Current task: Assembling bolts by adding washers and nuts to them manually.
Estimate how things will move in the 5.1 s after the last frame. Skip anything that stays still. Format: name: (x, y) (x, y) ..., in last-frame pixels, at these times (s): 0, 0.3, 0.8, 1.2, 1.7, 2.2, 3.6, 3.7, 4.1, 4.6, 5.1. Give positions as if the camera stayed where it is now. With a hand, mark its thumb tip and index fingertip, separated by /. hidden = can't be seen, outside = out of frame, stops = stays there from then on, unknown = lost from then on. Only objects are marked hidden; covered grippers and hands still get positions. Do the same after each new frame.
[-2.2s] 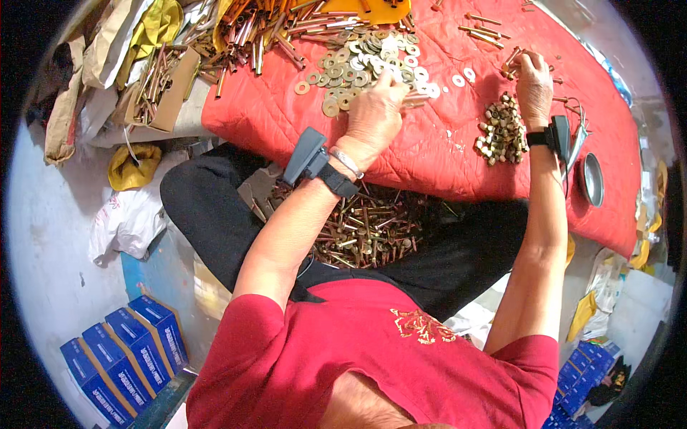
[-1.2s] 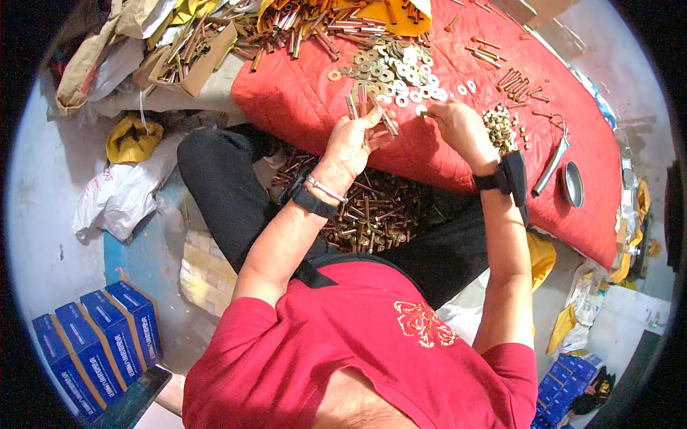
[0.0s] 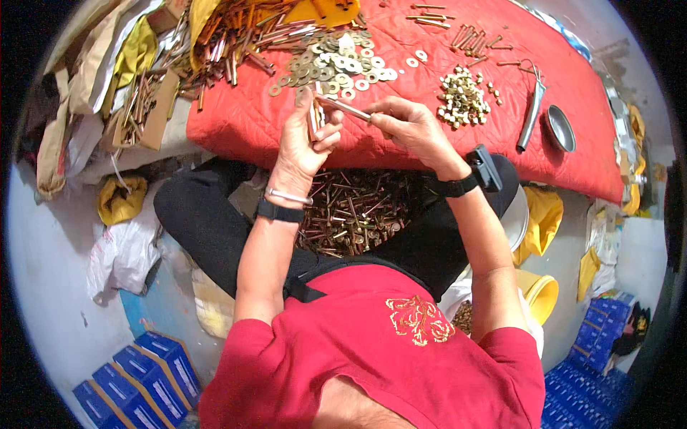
bunch of copper-colored metal sleeves: (315, 120) (350, 105) (316, 100) (321, 111) (334, 113) (337, 113) (340, 119) (340, 117) (353, 138) (358, 86) (320, 99)
copper-colored metal sleeve: (346, 108) (382, 108) (335, 114) (344, 128) (352, 138) (356, 135) (354, 144) (355, 143) (366, 161) hidden hidden
small brass nut: hidden hidden hidden (367, 98) (382, 113) (384, 111) (374, 128) (375, 125) (391, 149) hidden hidden
left hand: (310, 91)/(339, 97) (368, 96)/(372, 103) (330, 100)/(350, 105) (342, 118)/(356, 133) (353, 125)/(363, 140) (356, 125)/(361, 136) (352, 127)/(361, 143) (353, 126)/(362, 143) (364, 139)/(365, 145) (349, 91)/(356, 82) (334, 99)/(340, 106)
right hand: (372, 122)/(365, 120) (390, 68)/(384, 61) (443, 80)/(442, 74) (379, 105)/(371, 98) (384, 108)/(381, 110) (381, 104)/(371, 74) (374, 110)/(365, 86) (375, 109)/(366, 85) (407, 85)/(397, 78) (477, 56)/(474, 49) (395, 101)/(392, 94)

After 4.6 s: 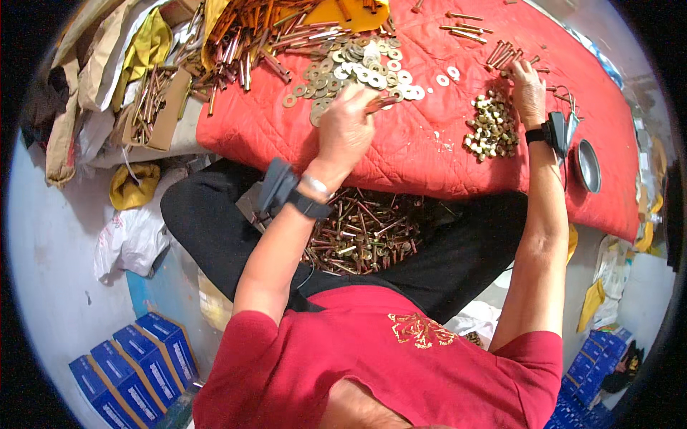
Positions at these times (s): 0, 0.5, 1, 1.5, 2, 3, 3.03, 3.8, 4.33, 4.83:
bunch of copper-colored metal sleeves: (380, 103) (337, 116) (330, 155) (332, 138) (359, 142) (339, 130) (341, 131) (339, 151) (349, 144) (354, 137)
copper-colored metal sleeve: hidden hidden (342, 145) (354, 152) (377, 169) (359, 143) (362, 147) (371, 165) (373, 170) (379, 163)
copper-colored bolt: hidden (416, 123) (383, 110) (394, 129) (394, 167) hidden hidden hidden hidden hidden
small brass nut: hidden hidden hidden hidden hidden (454, 107) (454, 107) (406, 135) (410, 147) (416, 145)
left hand: (370, 108)/(378, 99) (352, 117)/(359, 125) (331, 135)/(349, 132) (349, 142)/(362, 148) (372, 166)/(374, 169) (356, 124)/(373, 132) (361, 128)/(376, 136) (369, 154)/(375, 165) (373, 152)/(382, 161) (378, 147)/(387, 158)
right hand: (512, 77)/(509, 69) (419, 125)/(417, 117) (397, 108)/(397, 103) (402, 136)/(398, 125) (398, 168)/(393, 163) (458, 112)/(458, 104) (452, 112)/(452, 104) (423, 135)/(419, 126) (416, 151)/(419, 138) (419, 147)/(413, 140)

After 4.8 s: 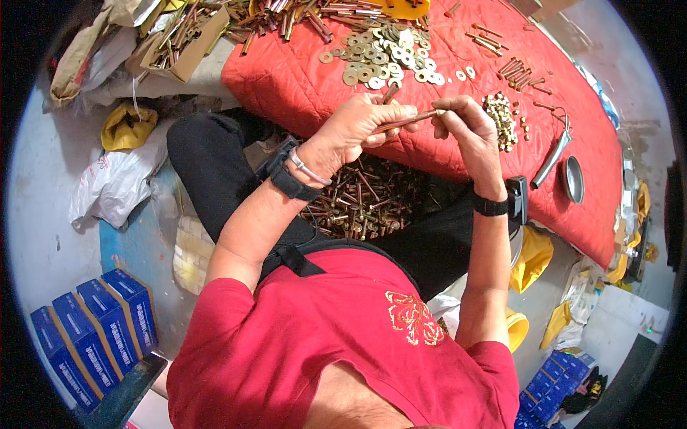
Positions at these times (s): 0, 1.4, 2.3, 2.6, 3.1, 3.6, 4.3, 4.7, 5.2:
bunch of copper-colored metal sleeves: (389, 94) (389, 103) (388, 105) (385, 103) (386, 101) (391, 108) hidden hidden hidden
small brass nut: (440, 113) (431, 118) (426, 120) (423, 117) (429, 115) (423, 127) hidden hidden hidden
copper-colored bolt: hidden hidden hidden hidden hidden hidden hidden (487, 67) (446, 68)
left hand: (409, 106)/(413, 119) (410, 115)/(408, 125) (404, 118)/(405, 125) (400, 115)/(402, 121) (404, 113)/(406, 123) (404, 120)/(404, 132) (502, 76)/(563, 128) (488, 90)/(574, 146) (352, 85)/(365, 90)
right hand: (443, 115)/(438, 109) (430, 113)/(429, 83) (429, 106)/(433, 78) (432, 106)/(438, 80) (433, 104)/(433, 81) (415, 109)/(407, 99) (520, 86)/(513, 74) (497, 73)/(493, 67) (453, 78)/(449, 72)

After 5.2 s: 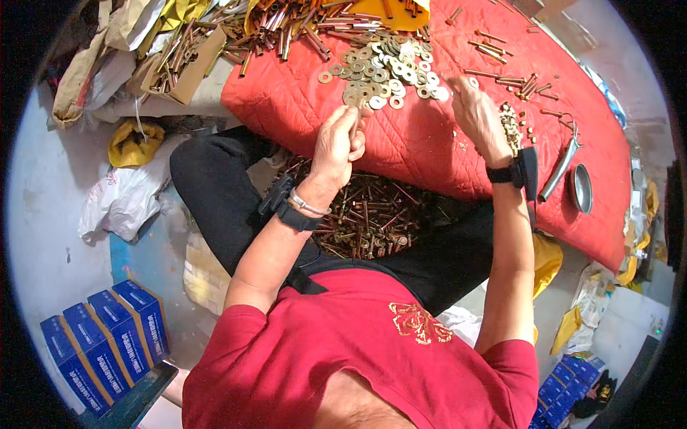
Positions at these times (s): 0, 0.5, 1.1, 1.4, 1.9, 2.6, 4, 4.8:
copper-colored metal sleeve: (355, 121) (373, 99) (382, 131) (373, 128) (374, 120) (411, 127) (414, 136) (407, 155)
copper-colored bolt: (451, 83) (439, 121) (452, 127) (433, 126) (425, 116) (430, 139) hidden hidden
small brass nut: hidden hidden hidden hidden hidden hidden (438, 126) (436, 147)
left hand: (353, 107)/(367, 111) (385, 96)/(388, 100) (368, 112)/(375, 113) (356, 114)/(365, 114) (368, 115)/(371, 110) (397, 118)/(398, 112) unknown
right hand: (458, 93)/(454, 86) (454, 126)/(452, 118) (461, 134)/(464, 122) (434, 131)/(437, 125) (431, 116)/(422, 108) (430, 131)/(430, 122) (446, 128)/(441, 114) (438, 149)/(437, 142)

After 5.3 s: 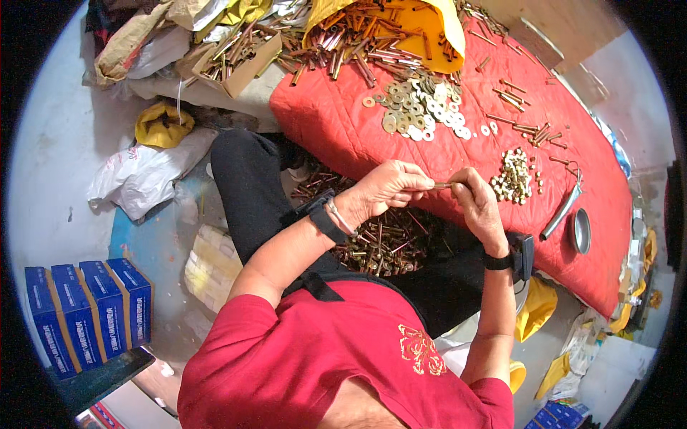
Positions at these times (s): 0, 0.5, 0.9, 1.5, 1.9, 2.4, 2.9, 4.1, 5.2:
copper-colored metal sleeve: (435, 187) (441, 183) (441, 176) (447, 179) (423, 168) (430, 170) (428, 165) hidden hidden
small brass nut: (453, 186) (456, 181) (452, 174) (459, 176) (435, 167) (442, 169) (441, 163) hidden hidden
bunch of copper-colored metal sleeves: hidden hidden hidden hidden hidden hidden hidden (331, 43) (384, 75)
left hand: (428, 182)/(427, 190) (435, 181)/(435, 186) (436, 175)/(436, 178) (441, 179)/(440, 181) (417, 167)/(416, 172) (421, 168)/(420, 173) (420, 161)/(419, 166) (336, 48)/(319, 45) (391, 83)/(397, 84)
right hand: (455, 187)/(456, 186) (460, 182)/(461, 184) (461, 168)/(458, 168) (462, 173)/(457, 170) (441, 163)/(444, 166) (445, 168)/(445, 169) (446, 156)/(446, 162) (498, 124)/(499, 115) (449, 145)/(441, 140)

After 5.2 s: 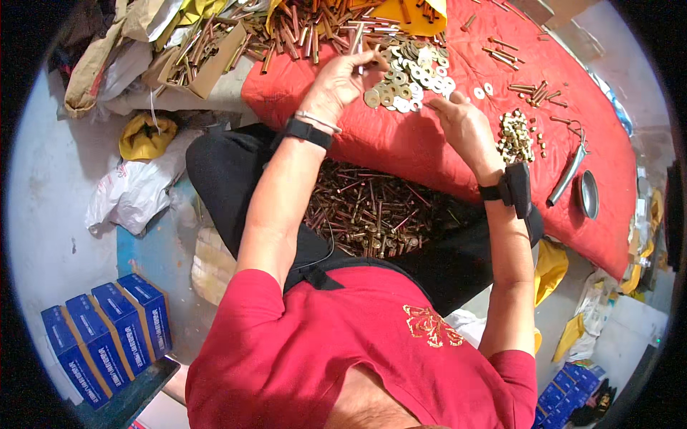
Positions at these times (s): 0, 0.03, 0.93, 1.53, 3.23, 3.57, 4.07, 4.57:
bunch of copper-colored metal sleeves: (360, 45) (361, 49) (376, 69) (386, 79) (408, 74) (433, 73) (424, 96) (422, 91)
copper-colored metal sleeve: hidden hidden (399, 85) (423, 100) (425, 90) (450, 92) (447, 126) (447, 119)
copper-colored bolt: (433, 105) (432, 104) (446, 117) (438, 116) hidden hidden hidden hidden
small brass nut: hidden hidden hidden hidden hidden (485, 87) (481, 120) (473, 118)
left hand: (369, 53)/(376, 53) (370, 55)/(378, 55) (396, 82)/(401, 78) (411, 87)/(410, 81) (419, 84)/(431, 92) (447, 88)/(454, 95) (442, 115)/(444, 129) (439, 111)/(433, 118)
right hand: (441, 113)/(432, 108) (441, 111)/(433, 105) (450, 122)/(445, 114) (443, 119)/(441, 107) (511, 109)/(513, 106) (491, 95)/(489, 88) (484, 121)/(485, 105) (475, 109)/(470, 126)

